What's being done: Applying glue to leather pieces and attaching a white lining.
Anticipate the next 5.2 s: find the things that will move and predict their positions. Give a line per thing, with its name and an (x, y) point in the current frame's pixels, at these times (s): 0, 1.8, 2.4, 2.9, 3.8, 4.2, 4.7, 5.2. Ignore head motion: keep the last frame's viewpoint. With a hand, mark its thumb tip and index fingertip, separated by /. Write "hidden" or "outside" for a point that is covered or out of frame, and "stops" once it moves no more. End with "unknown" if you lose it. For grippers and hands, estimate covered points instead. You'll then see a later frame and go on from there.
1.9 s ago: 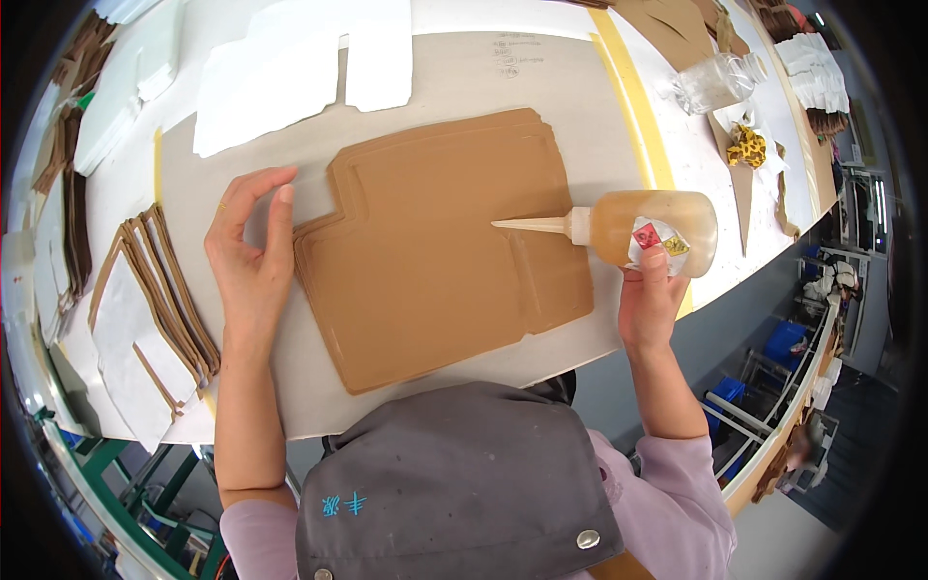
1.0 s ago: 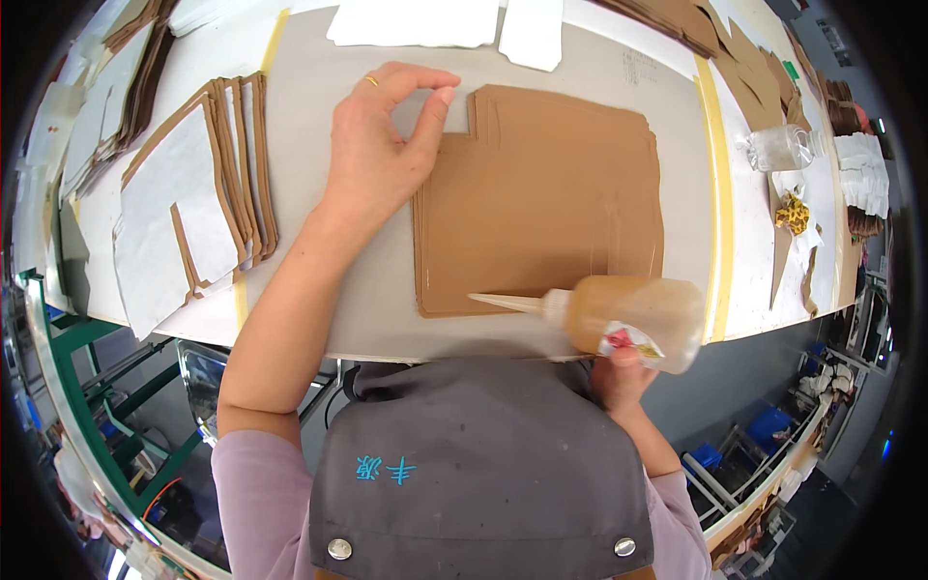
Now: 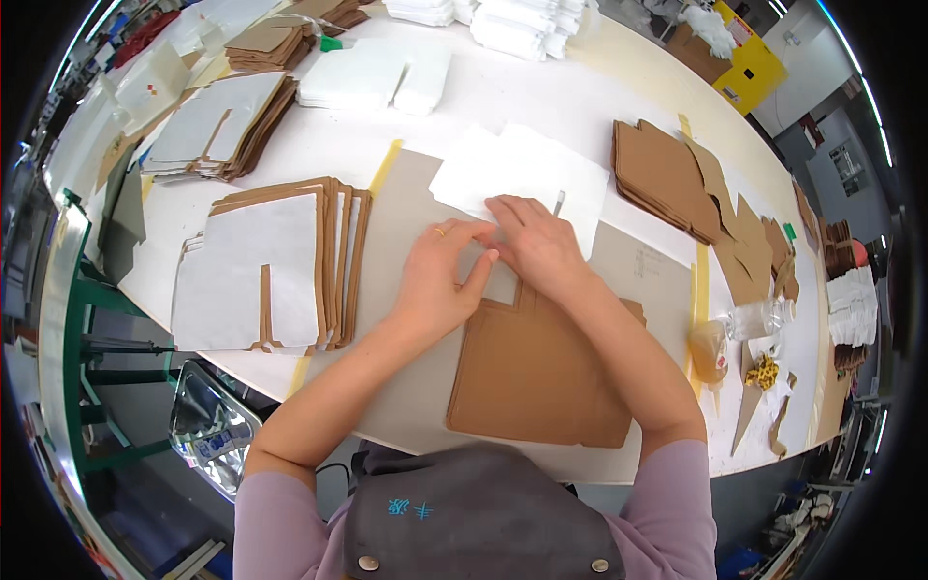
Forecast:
white lining sheet: (522, 174) (527, 188) (582, 41) (542, 216) (516, 204) (520, 204) (516, 208) (555, 315)
left hand: (484, 254)/(488, 230) (462, 195)/(486, 180) (493, 21)/(491, 24) (453, 208)/(454, 204) (459, 225)/(431, 198) (465, 214)/(442, 197) (456, 207)/(439, 211) (472, 294)/(492, 267)
right hand: (493, 237)/(497, 210) (588, 241)/(586, 235) (686, 100)/(684, 102) (629, 262)/(630, 243) (583, 249)/(598, 243) (580, 240)/(593, 225) (589, 243)/(616, 214) (636, 352)/(632, 330)

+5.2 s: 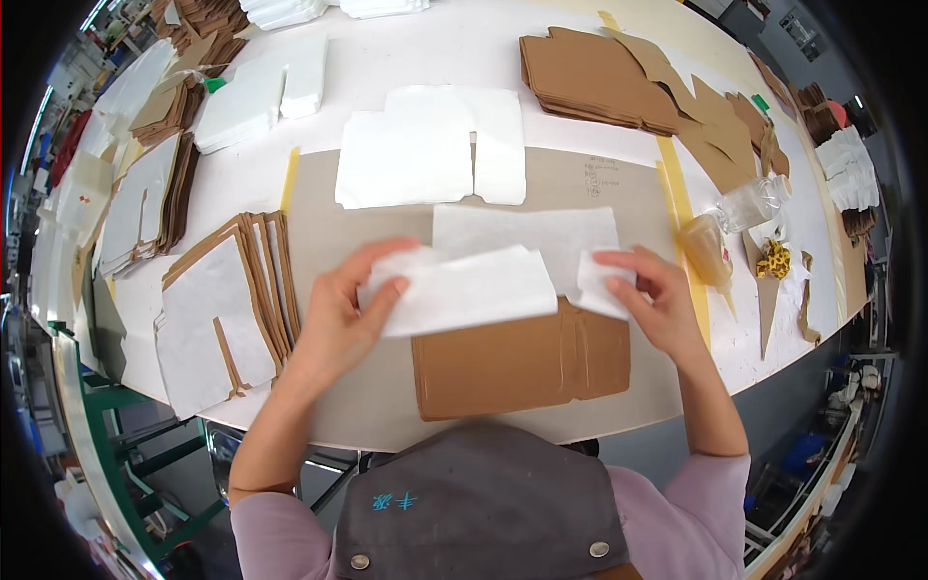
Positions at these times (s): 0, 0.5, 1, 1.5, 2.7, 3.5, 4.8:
white lining sheet: (500, 271) (520, 287) (518, 305) (512, 303) (519, 304) (522, 301) (535, 312)
left hand: (398, 281)/(410, 245) (442, 304)/(456, 292) (442, 319)/(451, 305) (438, 320)/(446, 306) (428, 332)/(435, 302) (481, 319)/(487, 275) (581, 304)/(604, 266)
right hand: (612, 284)/(600, 260) (627, 295)/(618, 271) (618, 301)/(608, 274) (614, 307)/(602, 282) (615, 308)/(607, 279) (616, 305)/(610, 279) (617, 388)/(605, 377)

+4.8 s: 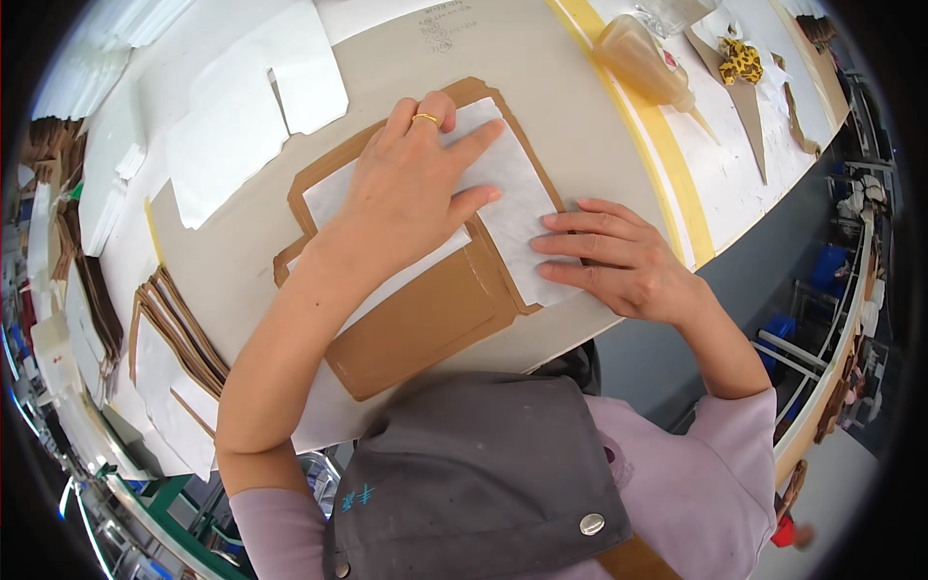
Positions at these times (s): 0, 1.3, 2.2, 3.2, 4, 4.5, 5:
brown leather piece: (428, 304) (428, 304) (428, 304) (428, 304) (408, 282) (175, 384) (178, 382)
white lining sheet: (457, 210) (428, 210) (435, 235) (435, 235) (408, 285) (173, 390) (173, 387)
left hand: (485, 189)/(495, 129) (372, 342)/(358, 286) (376, 398)/(401, 357) (411, 246)/(385, 160) (337, 330)/(283, 268) (163, 445)/(150, 429) (171, 433)/(149, 426)
right hand: (578, 276)/(554, 269) (463, 274)/(417, 209) (523, 364)/(488, 343) (507, 121)/(496, 80) (584, 74)/(590, 65) (118, 285)/(112, 261) (426, 19)/outside

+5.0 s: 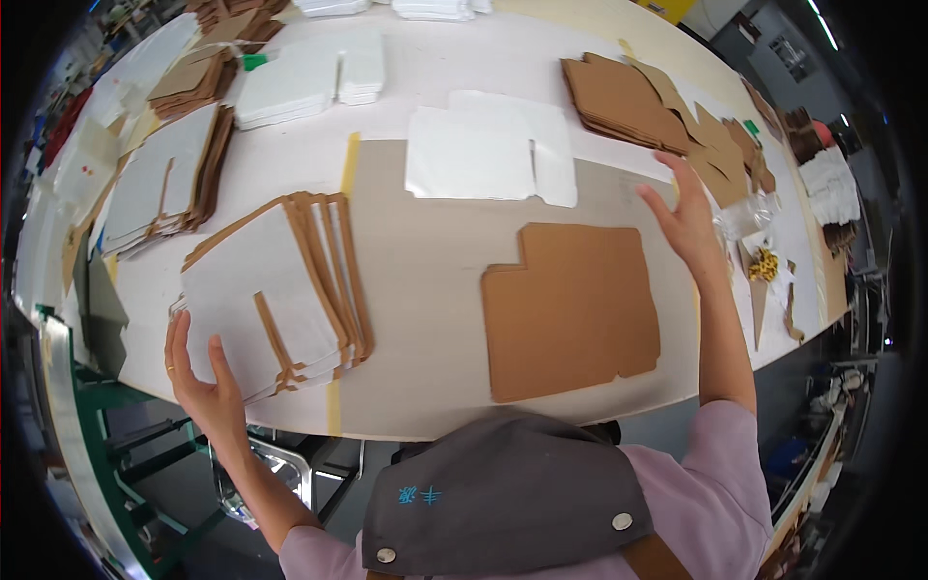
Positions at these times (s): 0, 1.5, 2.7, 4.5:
glue squeeze bottle: hidden (712, 286) (641, 262) (712, 214)
left hand: (209, 340)/(186, 313) (505, 274)/(516, 257) (509, 261)/(520, 245) (458, 227)/(462, 218)
right hand: (645, 188)/(661, 156) (712, 302)/(712, 290) (646, 286)/(654, 248) (719, 213)/(711, 202)

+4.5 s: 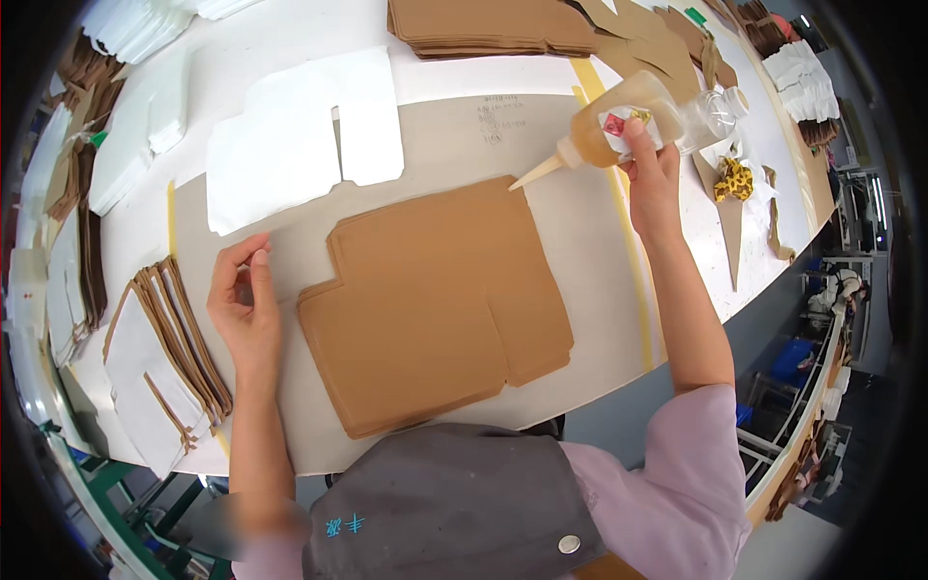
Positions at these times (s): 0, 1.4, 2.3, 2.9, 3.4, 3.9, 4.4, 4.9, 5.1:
glue squeeze bottle: (621, 123) (634, 241) (615, 252) (634, 317) (520, 374) hidden hidden hidden hidden
white lining sheet: (302, 138) (302, 138) (302, 138) (302, 138) (302, 138) (302, 138) (302, 138) (311, 110) (354, 107)
left hand: (262, 254)/(267, 240) (260, 253)/(267, 238) (271, 253)/(278, 243) (266, 252)/(272, 239) (275, 242)/(282, 226) (339, 229)/(333, 224) (295, 202)/(289, 199) (293, 120)/(268, 110) (304, 123)/(270, 112)
right hand: (633, 119)/(624, 103) (641, 264)/(644, 216) (621, 270)/(629, 225) (627, 348)/(645, 290) (498, 434)/(515, 351) (647, 209)/(657, 159) (318, 147)/(300, 136) (311, 133)/(321, 132) (364, 55)/(365, 65)

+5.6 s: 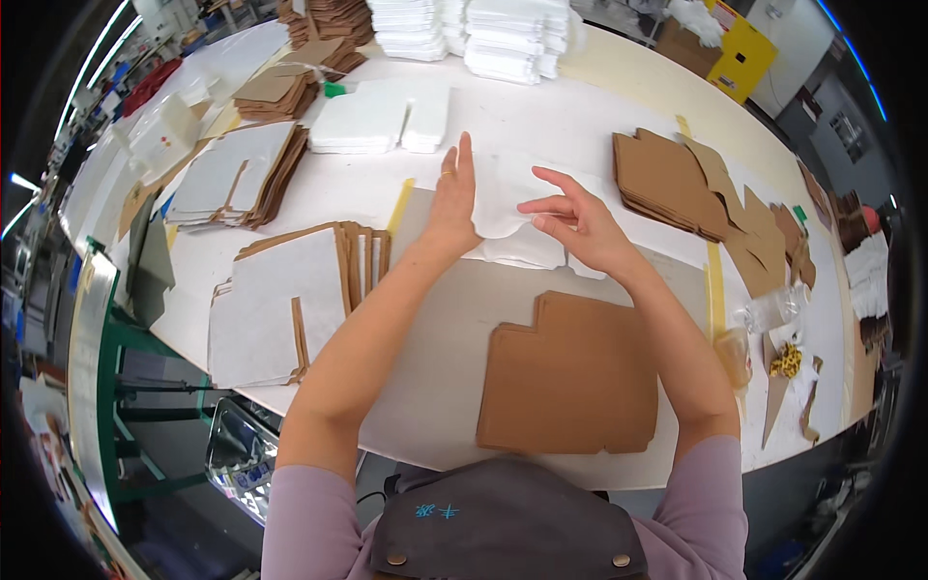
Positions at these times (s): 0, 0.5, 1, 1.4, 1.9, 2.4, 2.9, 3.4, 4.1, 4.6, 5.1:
white lining sheet: (508, 200) (538, 221) (534, 207) (539, 192) (540, 190) (547, 96) (546, 74) (534, 178) (490, 121) (328, 13) (477, 152)
white lining sheet: hidden hidden hidden hidden hidden hidden hidden hidden (545, 139) (522, 147) (546, 228)
left hand: (499, 214)/(460, 133) (483, 230)/(488, 218) (485, 205)/(473, 209) (492, 184)/(462, 184) (495, 179)/(468, 179) (489, 67)/(490, 82) (487, 57)/(489, 61) (526, 186)/(506, 164) (475, 83)/(475, 92) (281, 21)/(289, 28) (536, 171)/(529, 146)
right hand: (546, 215)/(540, 184) (609, 271)/(599, 261) (609, 253)/(599, 244) (606, 237)/(609, 235) (602, 246)/(601, 243) (657, 91)/(659, 103) (663, 56)/(654, 55) (585, 140)/(595, 149) (559, 151)/(581, 138) (597, 174)/(599, 157) (550, 139)/(552, 109)

